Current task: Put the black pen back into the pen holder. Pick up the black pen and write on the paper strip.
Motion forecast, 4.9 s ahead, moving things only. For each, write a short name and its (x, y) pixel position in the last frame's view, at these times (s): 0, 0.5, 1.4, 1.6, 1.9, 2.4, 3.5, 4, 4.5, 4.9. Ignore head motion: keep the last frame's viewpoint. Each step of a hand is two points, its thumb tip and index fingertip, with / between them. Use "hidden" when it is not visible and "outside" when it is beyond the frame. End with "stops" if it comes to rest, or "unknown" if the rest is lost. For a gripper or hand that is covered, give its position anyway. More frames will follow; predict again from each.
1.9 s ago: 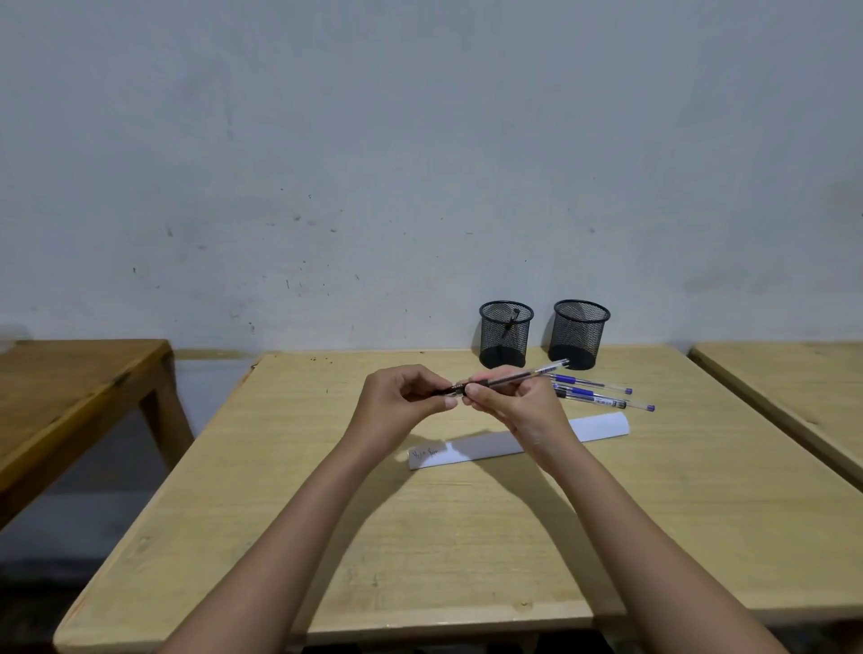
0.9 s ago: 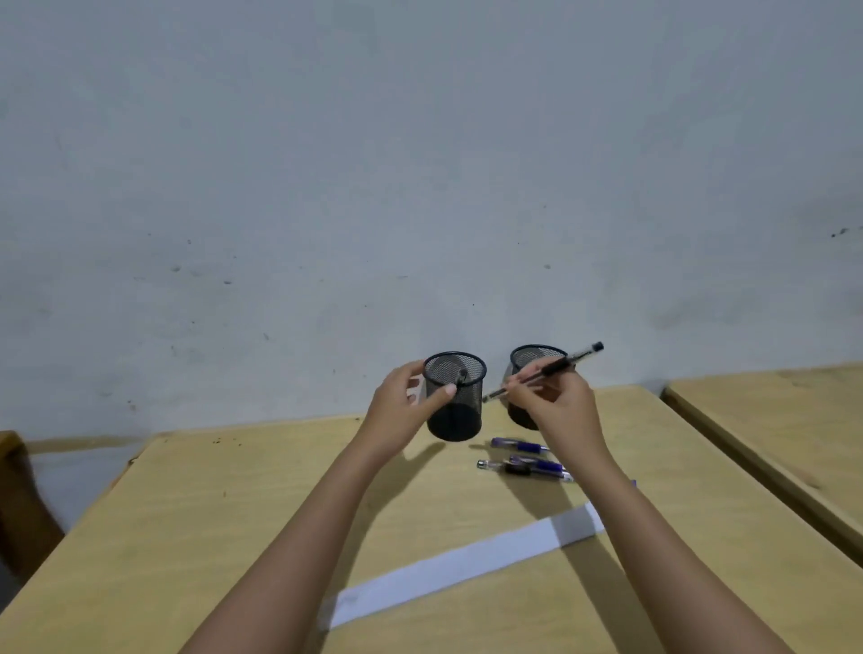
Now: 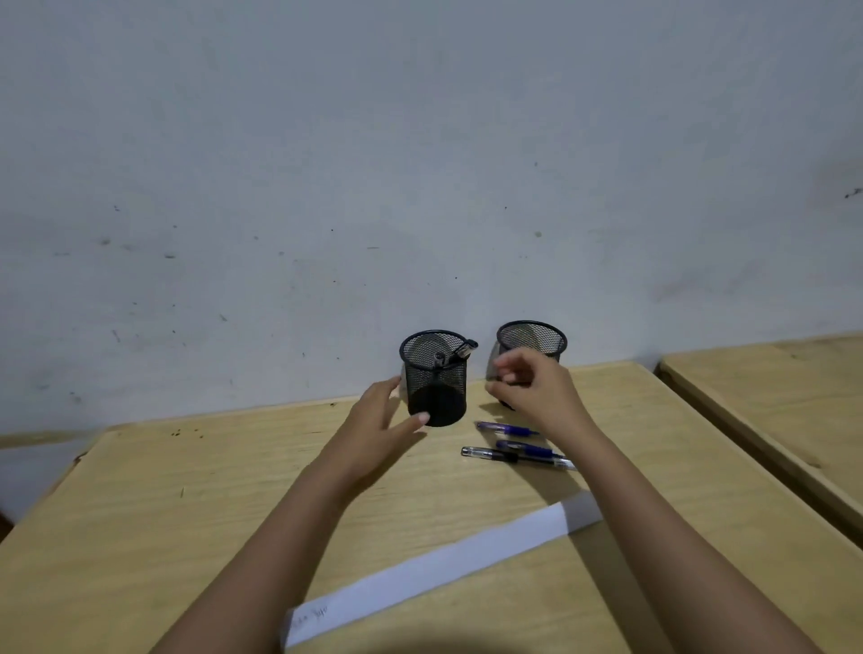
black gel pen: (518, 457) (513, 460) (383, 553) (388, 566) (370, 560) (498, 500) (375, 545) (379, 573) (371, 573) (367, 574)
clear pen cap with black clip: (476, 452) (474, 452) (310, 514) (316, 526) (292, 544) (218, 524) (284, 528) stops
left hand: (428, 408)/(412, 370) (410, 476)/(387, 429) (328, 493)/(338, 493) (332, 504)/(345, 505) (308, 513)/(331, 523) (230, 517)/(236, 521) outside/(295, 592) outside/(301, 593) stops
right hand: (485, 383)/(489, 365) (504, 454)/(500, 455) (422, 500)/(422, 490) (386, 504)/(383, 496) (370, 498)/(369, 493) (473, 455)/(478, 434) (365, 492)/(353, 503) (320, 559)/(347, 547) (336, 583)/(361, 580) (334, 582)/(360, 579)

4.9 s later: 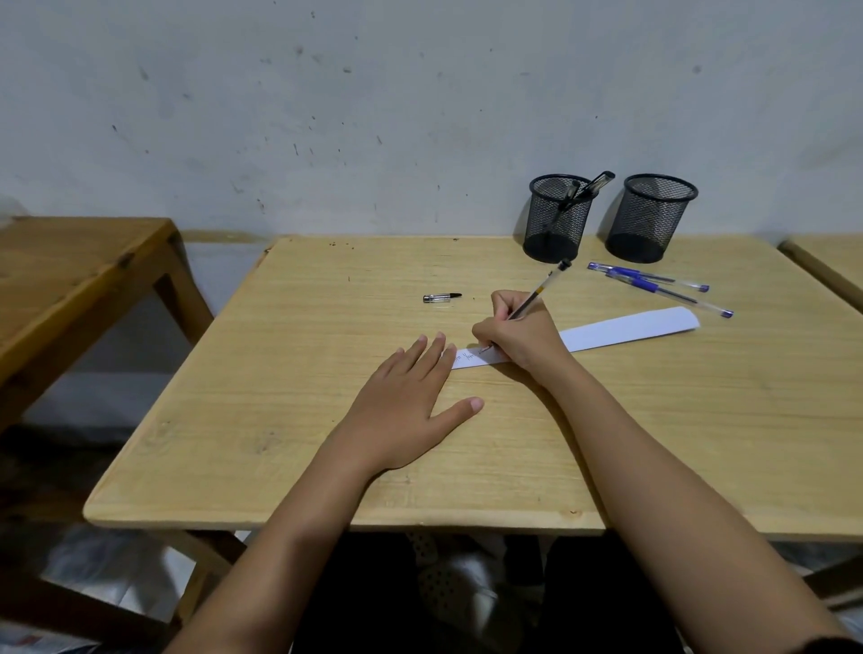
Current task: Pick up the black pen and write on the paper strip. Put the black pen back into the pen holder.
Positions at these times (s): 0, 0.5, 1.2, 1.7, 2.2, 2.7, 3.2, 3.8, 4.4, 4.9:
black gel pen: (530, 299) (530, 298) (545, 300) (583, 299) (595, 255) (602, 258) (594, 259) (598, 250) (578, 234) (676, 172)
clear pen cap with black clip: (440, 297) (440, 297) (440, 297) (440, 297) (445, 297) (488, 267) (516, 263) (516, 249) (543, 180) (730, 155)
left hand: (477, 397)/(455, 337) (476, 397)/(456, 335) (478, 397)/(456, 334) (476, 365)/(456, 307) (449, 297)/(447, 301) (496, 284)/(494, 268) (510, 277)/(508, 258) (517, 260)/(517, 241) (546, 180)/(546, 163) (572, 217)/(539, 183)
right hand: (478, 336)/(504, 329) (482, 333)/(503, 327) (489, 324)/(512, 321) (519, 277)/(532, 278) (546, 258)/(544, 245) (550, 264)/(543, 256) (549, 265)/(548, 253) (551, 255)/(548, 241) (573, 266)/(574, 246) (632, 181)/(635, 182)

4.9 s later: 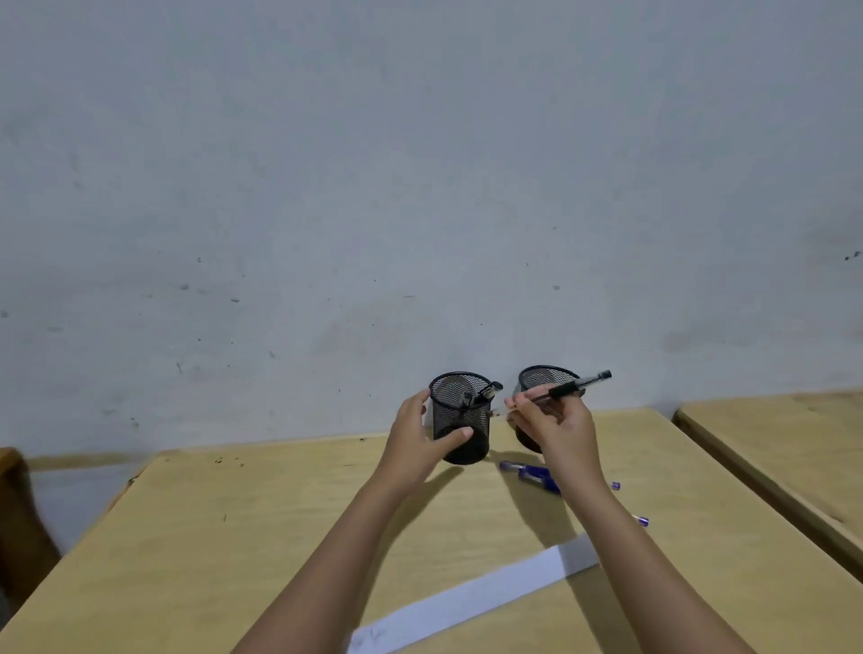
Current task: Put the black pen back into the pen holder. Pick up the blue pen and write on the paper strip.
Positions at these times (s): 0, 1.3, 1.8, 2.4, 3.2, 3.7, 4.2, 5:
black gel pen: (553, 392) (483, 393) stops
clear pen cap with black clip: (596, 378) (496, 380) stops
blue gel pen: (556, 484) (572, 495) (555, 483) (468, 523) (520, 477) (518, 511) (488, 522) (449, 570)
clear pen cap with blue clip: (530, 476) (532, 478) (508, 462) (403, 496) (340, 487) (327, 542) (340, 549) (340, 549)
left hand: (469, 429)/(436, 389) (456, 501)/(430, 463) (456, 497)/(440, 483) (410, 501)/(420, 495) (333, 509)/(348, 499) (333, 545)/(338, 544) (325, 529)/(327, 508) outside/(359, 609)
right hand: (517, 397)/(521, 397) (571, 495)/(561, 479) (552, 479)/(541, 474) (490, 511)/(490, 501) (483, 460)/(486, 463) (484, 486)/(497, 493) (457, 497)/(466, 501) (380, 574)/(400, 561)

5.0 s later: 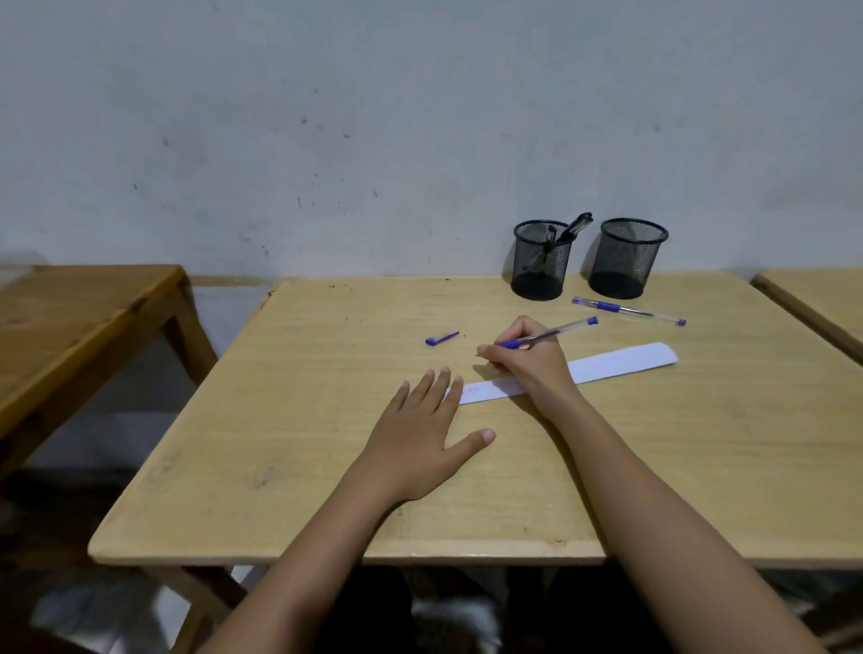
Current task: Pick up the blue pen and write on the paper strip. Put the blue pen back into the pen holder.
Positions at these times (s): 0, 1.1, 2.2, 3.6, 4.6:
blue gel pen: (539, 336) (533, 337) (557, 339) (597, 293) (653, 298)
clear pen cap with blue clip: (441, 338) (441, 338) (441, 338) (524, 303) (619, 250)
left hand: (486, 431)/(461, 370) (487, 428)/(461, 369) (488, 427)/(458, 367) (528, 307)/(527, 297) (631, 255)/(631, 242)
right hand: (478, 347)/(493, 343) (485, 369)/(505, 365) (497, 333)/(508, 328) (551, 293)/(548, 288) (656, 324)/(660, 303)

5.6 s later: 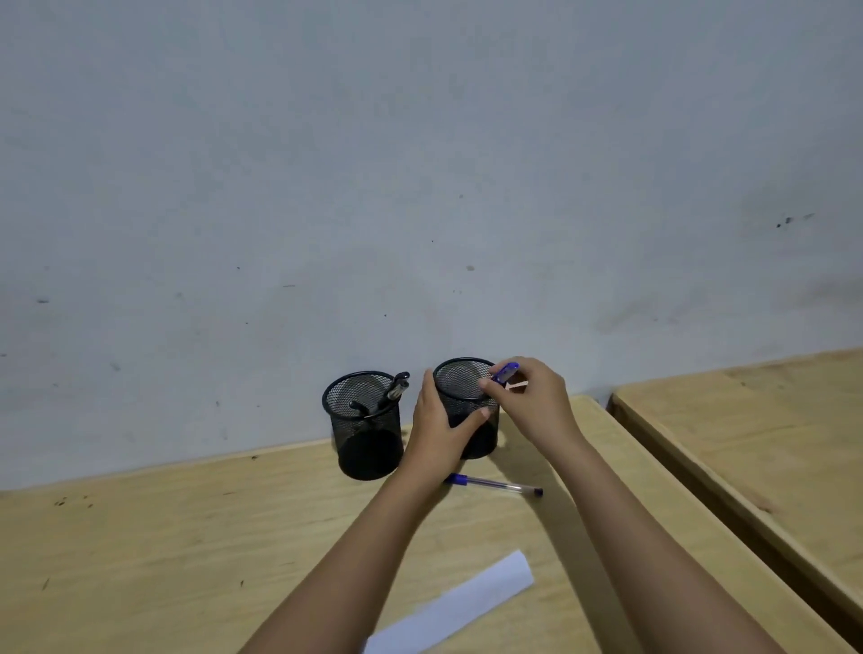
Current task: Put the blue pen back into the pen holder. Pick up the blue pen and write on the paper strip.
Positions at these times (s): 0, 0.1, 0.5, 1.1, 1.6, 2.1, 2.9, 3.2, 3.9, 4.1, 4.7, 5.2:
clear pen cap with blue clip: (507, 371) (502, 381) (495, 386) stops
blue gel pen: (485, 483) (485, 483) (478, 483) (477, 488) (433, 554) (350, 569) (462, 541) (442, 534) (388, 547) (353, 573) (334, 631) (325, 625)
clear pen cap with blue clip: (429, 477) (430, 477) (433, 475) (425, 481) (362, 539) (263, 567) (213, 552) (271, 559) (277, 537) stops
left hand: (494, 404)/(433, 366) (490, 403)/(436, 372) (452, 512)/(429, 464) (428, 532)/(410, 518) (379, 554)/(386, 533) (275, 593)/(289, 546) (209, 578)/(213, 555) (279, 576)/(284, 571) outside/(247, 593) outside outside outside
right hand: (481, 378)/(488, 375) (484, 382)/(492, 369) (479, 467)/(478, 447) (473, 485)/(465, 484) (431, 551)/(422, 549) (338, 556)/(333, 560) (435, 527)/(433, 528) (407, 528)/(410, 527) (358, 527)/(361, 542) (322, 552)/(319, 568) outside/(265, 642) outside

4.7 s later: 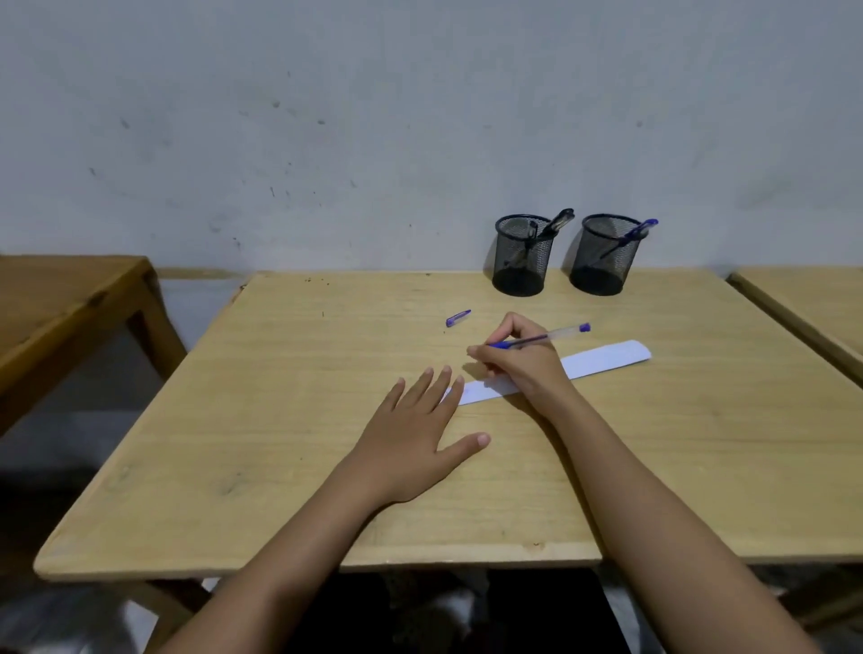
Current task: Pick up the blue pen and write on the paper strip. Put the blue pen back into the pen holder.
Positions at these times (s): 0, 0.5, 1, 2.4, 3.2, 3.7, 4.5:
blue gel pen: (533, 340) (526, 337) (522, 341) (535, 331) (575, 304) (586, 280) (564, 272)
clear pen cap with blue clip: (457, 318) (457, 318) (457, 318) (457, 318) (457, 318) (465, 324) (498, 285)
left hand: (481, 434)/(463, 371) (481, 434)/(463, 373) (482, 434)/(463, 374) (481, 434)/(463, 372) (479, 328)/(472, 320) (471, 322)/(469, 323) (502, 294)/(499, 278)
right hand: (471, 351)/(485, 343) (475, 367)/(496, 363) (473, 368)/(494, 364) (485, 363)/(502, 357) (534, 299)/(531, 296) (543, 281)/(542, 278) (524, 276)/(523, 271)

